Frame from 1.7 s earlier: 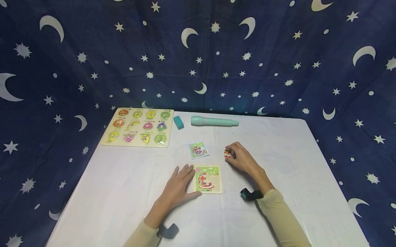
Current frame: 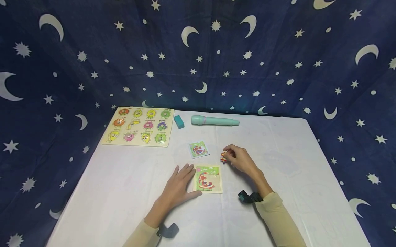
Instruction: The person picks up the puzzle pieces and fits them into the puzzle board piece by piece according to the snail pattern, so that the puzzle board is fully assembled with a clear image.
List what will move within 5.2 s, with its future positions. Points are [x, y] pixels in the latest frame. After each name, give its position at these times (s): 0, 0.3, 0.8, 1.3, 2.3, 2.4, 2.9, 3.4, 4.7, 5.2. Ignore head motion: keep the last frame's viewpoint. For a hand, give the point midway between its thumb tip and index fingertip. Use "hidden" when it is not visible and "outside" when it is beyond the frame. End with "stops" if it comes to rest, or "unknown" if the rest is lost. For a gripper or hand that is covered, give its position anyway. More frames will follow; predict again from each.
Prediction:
red and orange patterned puzzle piece: [223, 157] [218, 162] [211, 172] [208, 176] stops
right hand: [226, 153] [220, 159] [213, 169] [210, 174] [208, 177] [208, 177] [212, 171] [223, 161] [238, 152] [239, 152]

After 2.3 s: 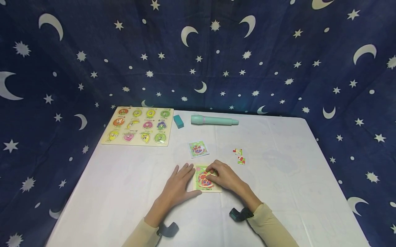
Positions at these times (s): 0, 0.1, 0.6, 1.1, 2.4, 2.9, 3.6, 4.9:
green puzzle piece with red tab: [238, 152] [238, 152] [238, 152] hidden [238, 151] [238, 150] [236, 152] [216, 173]
right hand: [207, 176] [207, 176] [212, 170] [222, 160] [237, 151] [238, 151] [240, 150] [220, 171]

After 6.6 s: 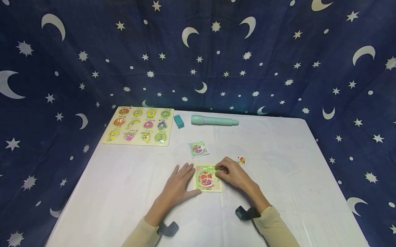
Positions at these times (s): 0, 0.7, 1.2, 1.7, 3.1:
green puzzle piece with red mushroom pattern: [241, 161] [241, 161] [242, 160] [242, 160] [223, 176]
right hand: [217, 172] [234, 159] [242, 160] [243, 159] [225, 174]

